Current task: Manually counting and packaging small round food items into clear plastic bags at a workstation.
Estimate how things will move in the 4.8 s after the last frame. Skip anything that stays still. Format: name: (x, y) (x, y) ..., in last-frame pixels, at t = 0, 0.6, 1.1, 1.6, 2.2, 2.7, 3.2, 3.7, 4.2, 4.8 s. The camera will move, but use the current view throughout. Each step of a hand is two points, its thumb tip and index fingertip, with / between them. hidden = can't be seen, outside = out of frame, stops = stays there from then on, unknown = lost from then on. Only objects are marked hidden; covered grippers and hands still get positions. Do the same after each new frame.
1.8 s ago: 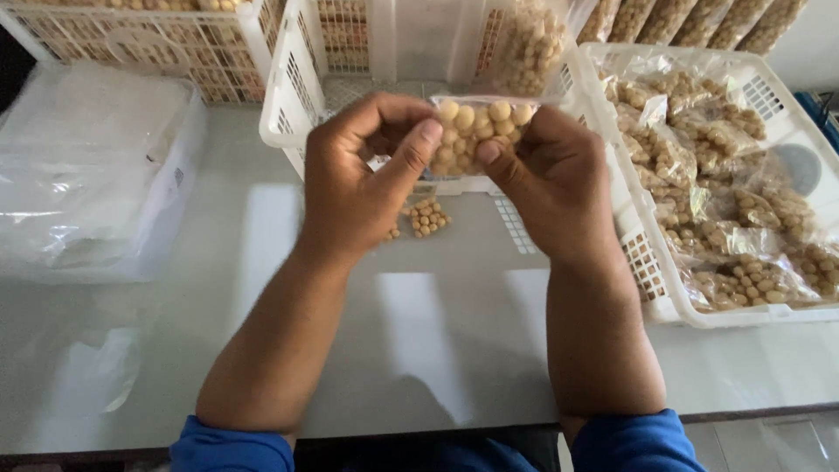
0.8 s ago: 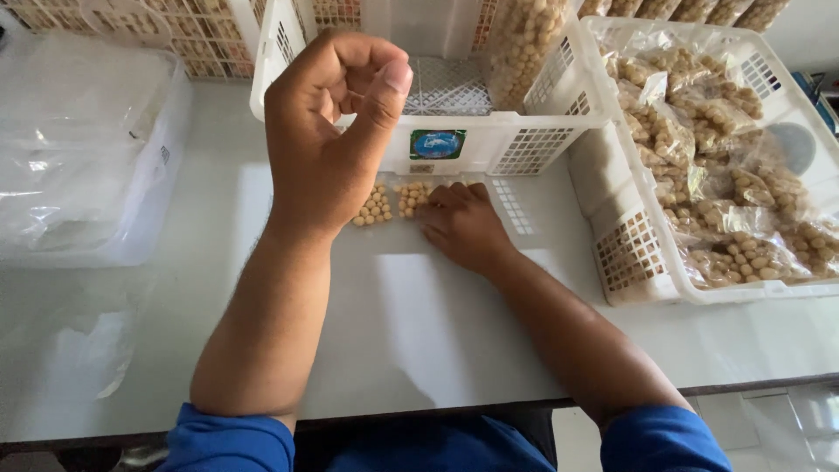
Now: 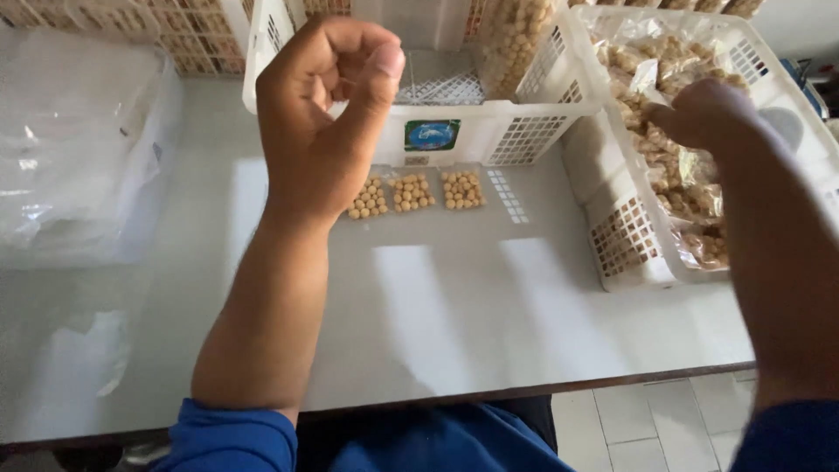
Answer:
small clear bag of round snacks: hidden (713, 62) (461, 115) (463, 104) (468, 85) (480, 61) (483, 69) (495, 183) (500, 191) (500, 191)
left hand: (390, 51)/(390, 61) (398, 55)/(394, 63) (458, 111)/(460, 94) (464, 114)/(456, 94) (458, 96)/(457, 68) (448, 94)/(434, 57) (434, 84)/(427, 65) (416, 69)/(414, 61) (395, 57)/(397, 60) (400, 71)/(403, 72)
right hand: (640, 106)/(676, 118) (732, 47)/(723, 54) (494, 107)/(493, 98) (489, 98)/(503, 95) (492, 82)/(493, 79) (474, 100)/(489, 76) (489, 96)/(513, 70) (506, 183)/(512, 179) (560, 193)/(556, 188) (627, 104)/(655, 125)

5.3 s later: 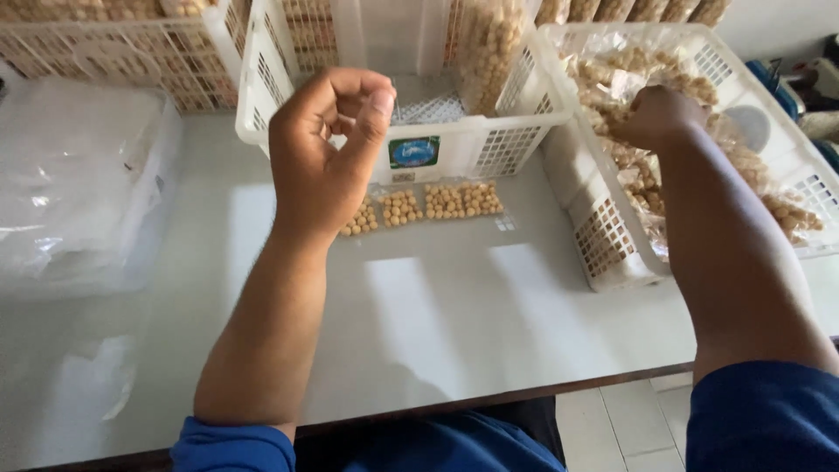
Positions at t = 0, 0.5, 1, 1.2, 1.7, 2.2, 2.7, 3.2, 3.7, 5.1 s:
small clear bag of round snacks: (616, 118) (612, 47) (423, 107) (451, 106) (431, 113) (413, 77) (438, 93) (310, 149) (298, 253) hidden
left hand: (383, 94)/(388, 99) (444, 137)/(438, 97) (416, 124)/(411, 108) (418, 124)/(417, 108) (425, 129)/(417, 97) (432, 127)/(413, 105) (417, 113)/(406, 88) (304, 163)/(291, 143) (293, 253)/(273, 252) (402, 148)/(394, 108)
right hand: (604, 123)/(637, 132) (604, 74)/(597, 49) (441, 134)/(435, 105) (467, 128)/(469, 102) (442, 132)/(455, 109) (432, 123)/(437, 78) (441, 113)/(446, 94) (613, 100)/(623, 88) (626, 100)/(650, 110) (417, 153)/(428, 150)

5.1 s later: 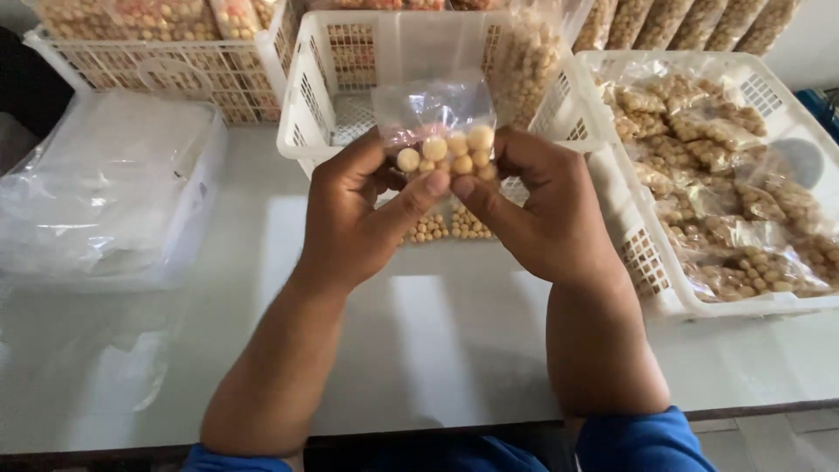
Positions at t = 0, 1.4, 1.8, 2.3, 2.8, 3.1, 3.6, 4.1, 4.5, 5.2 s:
small clear bag of round snacks: (446, 149) (462, 139) (455, 147) (420, 192) (375, 270) (381, 274) stops
small clear bag of round snacks: hidden hidden hidden hidden hidden hidden (646, 172) (659, 151) (548, 133) (473, 163)
left hand: (442, 177)/(436, 137) (446, 171)/(420, 126) (441, 168)/(434, 155) (387, 137)/(362, 118) (383, 134)/(369, 123) (366, 124)/(357, 113) (392, 133)/(387, 128) (392, 132)/(390, 130) (467, 186)/(468, 154) (444, 178)/(438, 157)
right hand: (456, 182)/(467, 179) (477, 151)/(475, 150) (471, 157)/(466, 159) (431, 188)/(451, 168) (385, 263)/(399, 258) (492, 236)/(509, 254) (646, 199)/(633, 175) (680, 142)/(675, 147) (559, 147)/(573, 148) (487, 172)/(509, 170)

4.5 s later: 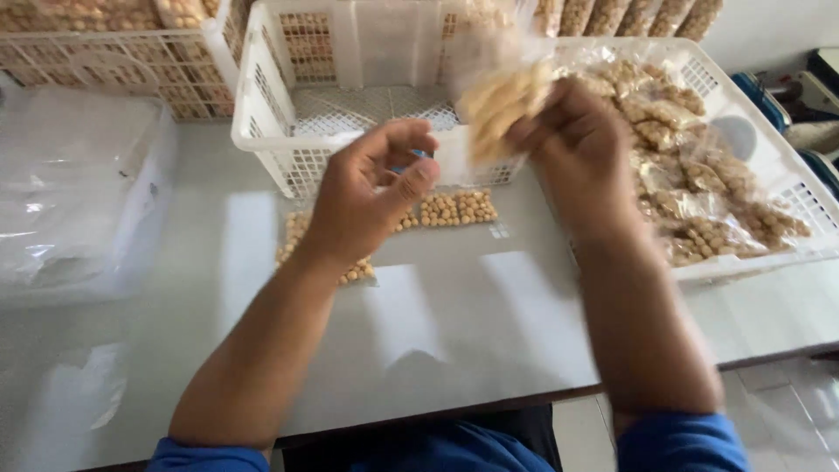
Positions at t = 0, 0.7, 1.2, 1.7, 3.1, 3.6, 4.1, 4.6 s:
small clear bag of round snacks: (505, 108) (432, 135) (421, 140) (420, 139) (414, 130) (412, 212) (398, 257) (398, 255)
left hand: (430, 164)/(430, 133) (406, 156)/(398, 135) (398, 158)/(390, 136) (401, 160)/(393, 138) (404, 150)/(393, 141) (367, 125)/(357, 100) (350, 111)/(351, 105) (352, 113)/(354, 111)
right hand: (517, 123)/(530, 123) (449, 148)/(470, 146) (443, 149)/(463, 151) (442, 150)/(462, 151) (434, 136)/(453, 138) (436, 207)/(442, 190) (410, 265)/(412, 254) (489, 229)/(489, 212)

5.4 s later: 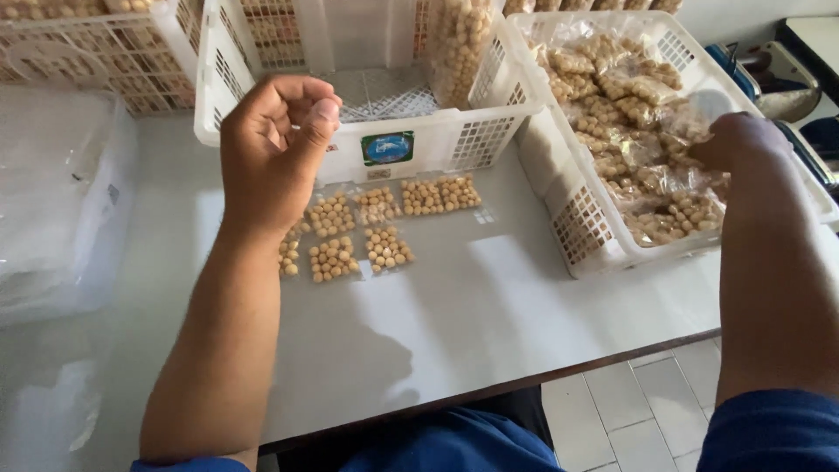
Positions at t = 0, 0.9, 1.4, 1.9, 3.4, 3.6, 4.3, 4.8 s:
small clear bag of round snacks: hidden (512, 110) (360, 115) (384, 138) (379, 134) (381, 133) (384, 126) (394, 100)
left hand: (332, 105)/(332, 102) (440, 192)/(438, 152) (352, 132)/(346, 82) (385, 149)/(383, 119) (368, 141)/(352, 122) (376, 143)/(368, 117) (382, 141)/(372, 135) (375, 146)/(384, 103)
right hand: (689, 152)/(712, 144) (553, 115)/(548, 117) (384, 142)/(395, 127) (408, 135)/(423, 140) (387, 151)/(392, 108) (394, 145)/(401, 119) (403, 142)/(422, 113) (390, 135)/(391, 84)

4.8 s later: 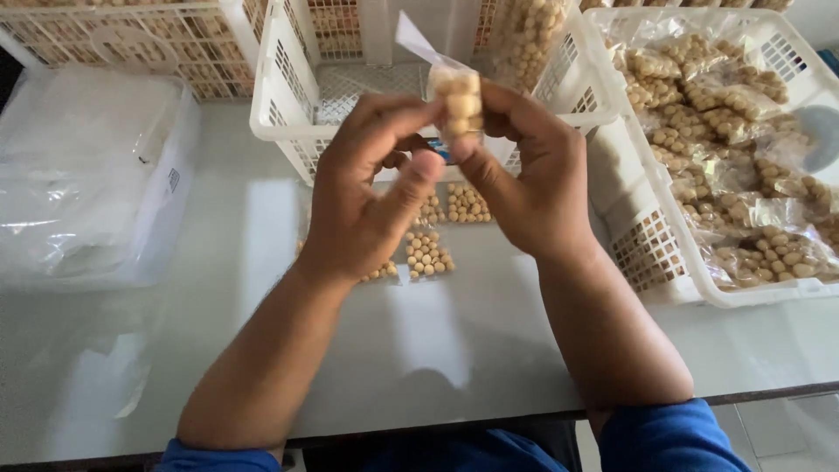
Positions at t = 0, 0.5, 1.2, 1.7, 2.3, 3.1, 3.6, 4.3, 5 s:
small clear bag of round snacks: (456, 102) (482, 141) (470, 239) stops
small clear bag of round snacks: hidden hidden hidden hidden (720, 95) (484, 135) (446, 132) (467, 117) (467, 124)
left hand: (433, 158)/(446, 109) (455, 170)/(462, 133) (423, 145)/(428, 129) (430, 149)/(436, 135) (432, 147)/(438, 137) (463, 180)/(465, 131) (431, 149)/(428, 144) (424, 147)/(408, 103) (434, 148)/(419, 111)
right hand: (450, 145)/(456, 87) (484, 148)/(481, 132) (475, 278)/(482, 248) (782, 93)/(792, 79) (714, 118)/(742, 114) (524, 139)/(519, 131) (480, 130)/(478, 123) (469, 133)/(468, 108) (506, 125)/(537, 96)

